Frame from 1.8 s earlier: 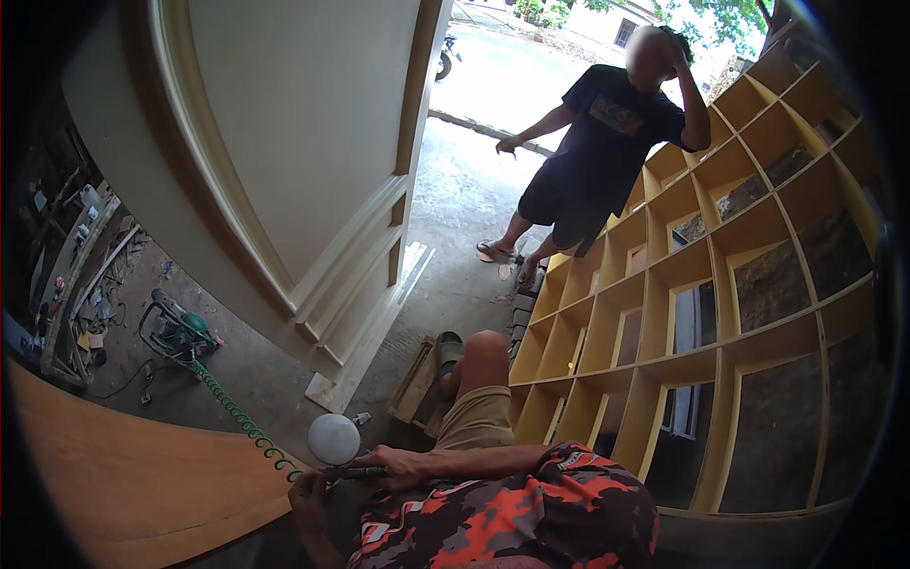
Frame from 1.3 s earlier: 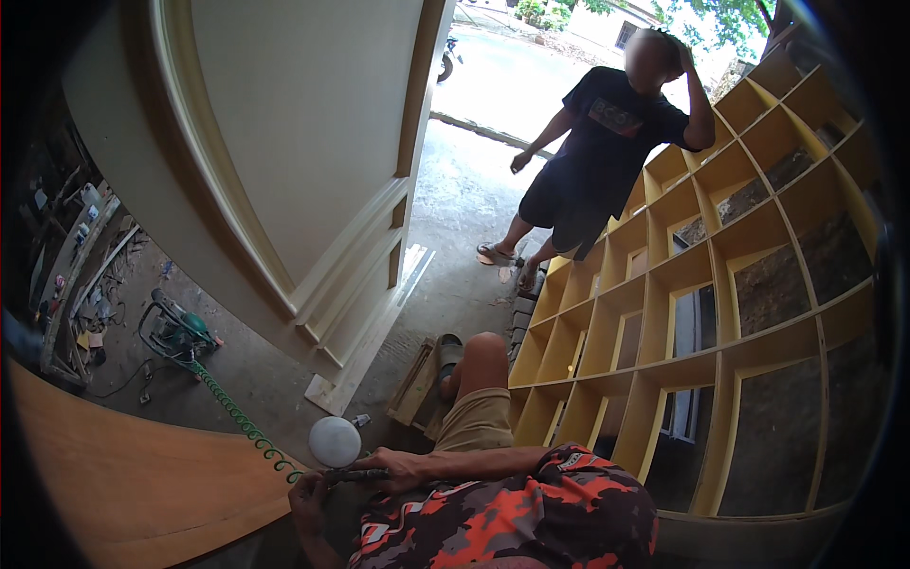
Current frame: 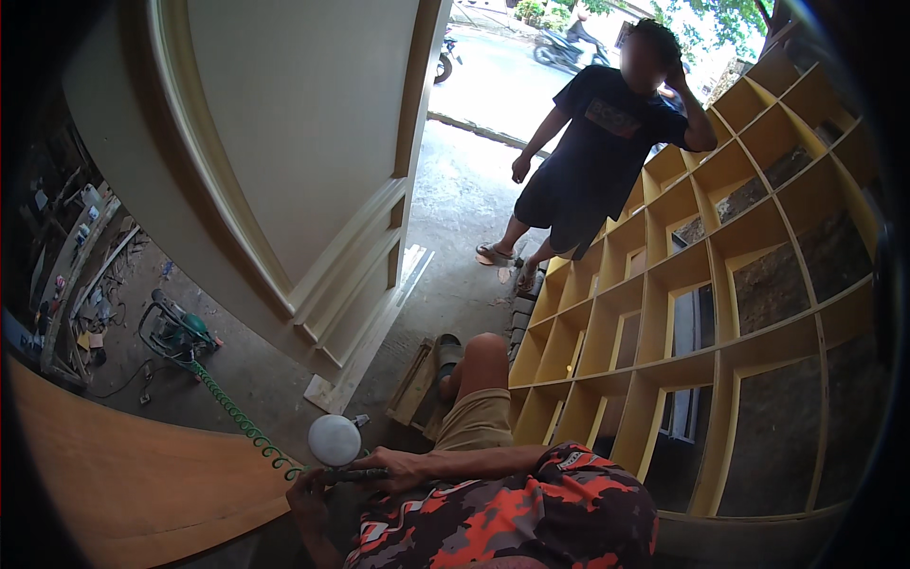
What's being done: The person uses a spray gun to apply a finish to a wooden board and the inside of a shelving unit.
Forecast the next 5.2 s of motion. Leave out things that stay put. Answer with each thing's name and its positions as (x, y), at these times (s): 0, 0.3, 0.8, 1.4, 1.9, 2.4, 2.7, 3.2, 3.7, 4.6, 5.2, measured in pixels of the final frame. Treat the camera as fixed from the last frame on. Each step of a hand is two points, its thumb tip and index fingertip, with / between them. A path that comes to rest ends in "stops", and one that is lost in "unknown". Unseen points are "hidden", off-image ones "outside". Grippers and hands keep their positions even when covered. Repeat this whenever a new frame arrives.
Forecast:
metal spray gun with cup: (337, 452) (335, 452) (334, 454) (335, 455) (334, 457) (338, 456) (337, 455) (338, 456) (338, 456) (340, 444) (360, 438)
green coiled air hose: (256, 435) (255, 436) (255, 438) (254, 438) (255, 440) (256, 437) (256, 436) (258, 439) (259, 443) (243, 449) (259, 447)

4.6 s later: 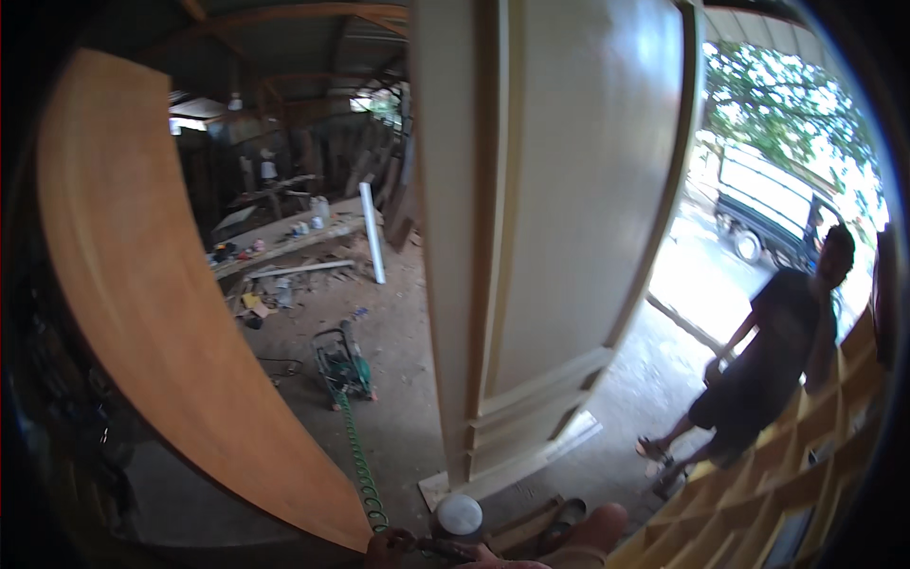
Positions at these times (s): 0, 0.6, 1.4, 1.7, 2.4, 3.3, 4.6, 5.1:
metal spray gun with cup: (456, 528) (476, 533) (457, 534) (454, 536) (460, 537) (449, 541) (456, 542) (530, 497)
green coiled air hose: (364, 482) (382, 490) (397, 486) (382, 491) (389, 488) (383, 491) (385, 490) (385, 519)
left hand: (404, 536)/(408, 536) (428, 550)/(431, 547) (426, 549)/(423, 551) (421, 551)/(421, 550) (426, 554)/(422, 551) (417, 553)/(417, 548) (422, 550)/(420, 545) (415, 554)/(412, 550)
right hand: (448, 558)/(438, 540) outside/(455, 552) outside/(451, 558) outside/(448, 558) outside/(447, 552) outside/(439, 559) outside/(447, 558) (506, 523)/(502, 521)

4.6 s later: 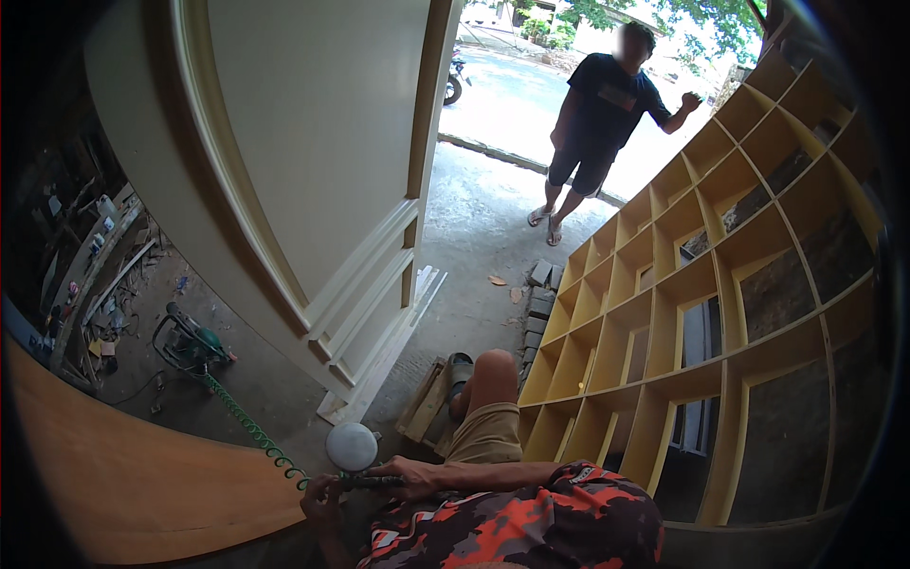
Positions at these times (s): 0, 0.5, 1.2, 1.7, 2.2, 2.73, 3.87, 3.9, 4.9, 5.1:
metal spray gun with cup: (354, 459) (394, 376) (429, 360) (407, 376) (398, 395) (395, 400) (379, 351) (382, 342) (468, 183) (459, 191)
green coiled air hose: (264, 444) (286, 472) (287, 459) (289, 473) (283, 469) (284, 470) (288, 453) (288, 450) (328, 423) (329, 436)
left hand: (337, 483)/(333, 477) (335, 489)/(331, 486) (338, 476)/(334, 472) (341, 483)/(337, 477) (347, 484)/(345, 481) (342, 486)/(341, 483) (345, 474)/(342, 473) (346, 473)/(343, 472) (379, 440)/(376, 438) (378, 439)/(374, 436)
right hand: (380, 493)/(359, 481) (386, 415)/(382, 413) (409, 397)/(406, 403) (398, 416)/(396, 419) (392, 429)/(386, 428) (390, 438)/(389, 439) (378, 388)/(378, 389) (379, 382)/(379, 384) (445, 201)/(453, 209) (443, 215)/(444, 220)

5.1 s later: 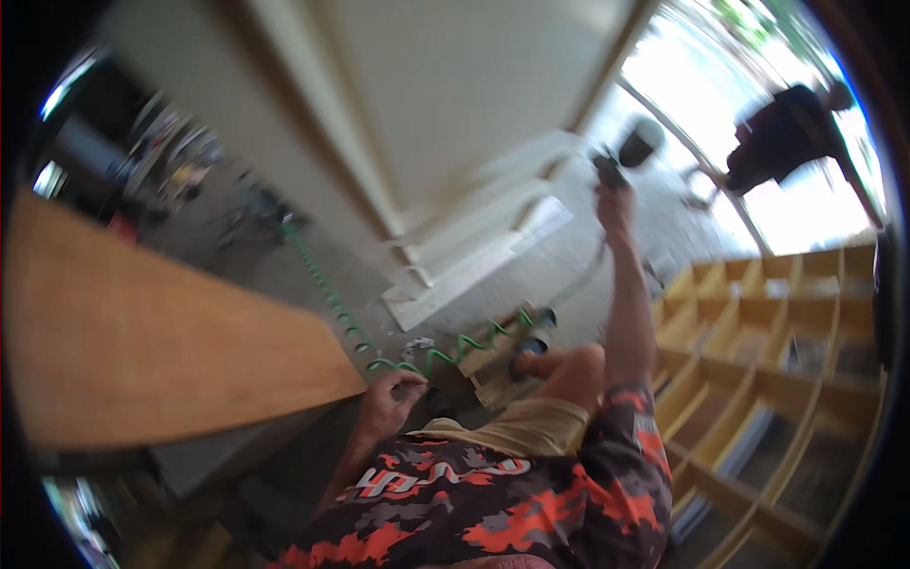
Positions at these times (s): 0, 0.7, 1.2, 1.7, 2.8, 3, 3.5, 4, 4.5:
metal spray gun with cup: (627, 156) (576, 291) (482, 344) (411, 376) (405, 384) (388, 382) (380, 381) (372, 391) (380, 381)
green coiled air hose: (373, 363) (326, 355) (323, 351) (307, 359) (309, 351) (309, 335) (308, 328) (290, 331) (296, 320)
left hand: (421, 387)/(420, 382) (399, 394)/(399, 388) (396, 380)/(399, 365) (374, 389)/(382, 385) (366, 391)/(371, 390) (360, 393)/(363, 391) (357, 391)/(361, 379) (307, 366)/(254, 331) (337, 379)/(316, 338)
right hand: (599, 174)/(597, 179) (550, 312)/(544, 311) (456, 379)/(450, 367) (404, 417)/(399, 402) (396, 429)/(388, 406) (394, 427)/(383, 405) (387, 433)/(375, 407) (382, 437)/(367, 411) (385, 430)/(372, 405)

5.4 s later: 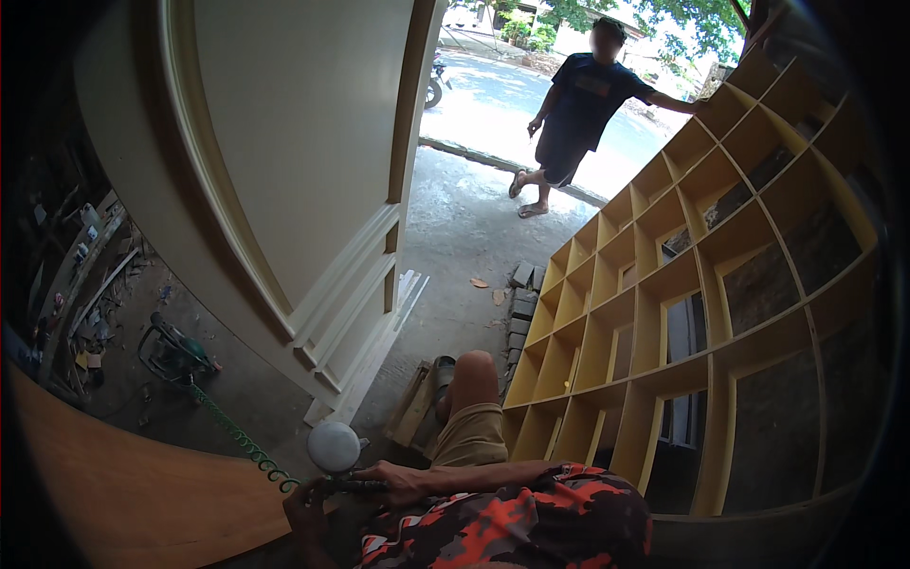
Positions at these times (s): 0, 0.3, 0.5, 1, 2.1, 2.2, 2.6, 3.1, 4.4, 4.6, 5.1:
metal spray gun with cup: (337, 459) (338, 458) (345, 457) (343, 458) (338, 462) (337, 466) (333, 470) (340, 461) (375, 402) (393, 380) (357, 403)
green coiled air hose: (255, 450) (246, 445) (244, 452) (248, 456) (253, 454) (253, 453) (254, 453) (255, 450) (271, 460) (279, 466) (285, 459)
left hand: (322, 483)/(322, 480) (306, 484)/(270, 459) (276, 481)/(224, 466) (278, 480)/(225, 466) (318, 482)/(325, 487) (320, 482)/(327, 488) (319, 481)/(327, 490) (330, 486)/(325, 480) (337, 478)/(330, 470) (340, 483)/(333, 474) (348, 484)/(342, 477)
right hand: (361, 500)/(340, 486) (364, 499)/(339, 482) (366, 495)/(341, 480) (363, 498)/(341, 480) (363, 497)/(344, 482) (365, 499)/(346, 484) (366, 501)/(345, 486) (365, 493)/(340, 475) (370, 443)/(364, 430) (382, 412)/(380, 411) (353, 430)/(351, 425)

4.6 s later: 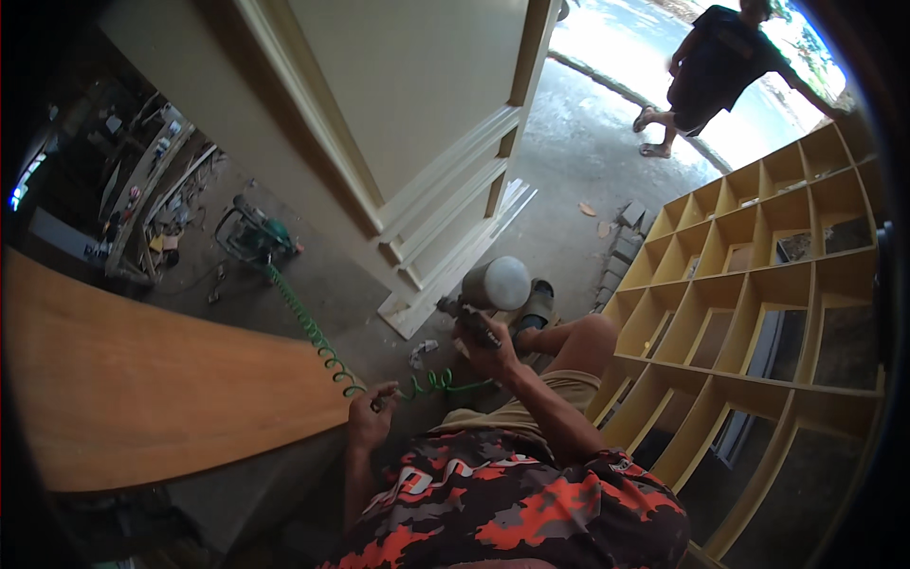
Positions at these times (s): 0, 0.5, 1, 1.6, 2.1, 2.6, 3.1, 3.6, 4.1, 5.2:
metal spray gun with cup: (481, 300) (435, 314) (454, 264) (567, 153) (589, 123) (537, 175) (438, 283) (501, 214) (562, 167) (446, 285)
green coiled air hose: (336, 368) (344, 363) (362, 354) (430, 332) (452, 324) (430, 347) (373, 373) (396, 372) (429, 340) (396, 367)
left hand: (396, 398)/(391, 386) (404, 400)/(400, 391) (411, 384)/(407, 377) (444, 355)/(445, 346) (456, 357)/(455, 348) (438, 373)/(437, 366) (413, 396)/(411, 392) (416, 390)/(414, 385) (434, 373)/(433, 365) (427, 391)/(424, 384)
right hand: (460, 332)/(459, 330) (424, 344)/(424, 337) (439, 294)/(439, 286) (545, 164)/(541, 173) (564, 128)/(565, 136) (514, 193)/(514, 195) (431, 306)/(431, 302) (480, 235)/(485, 235) (538, 172)/(533, 179) (443, 305)/(440, 298)

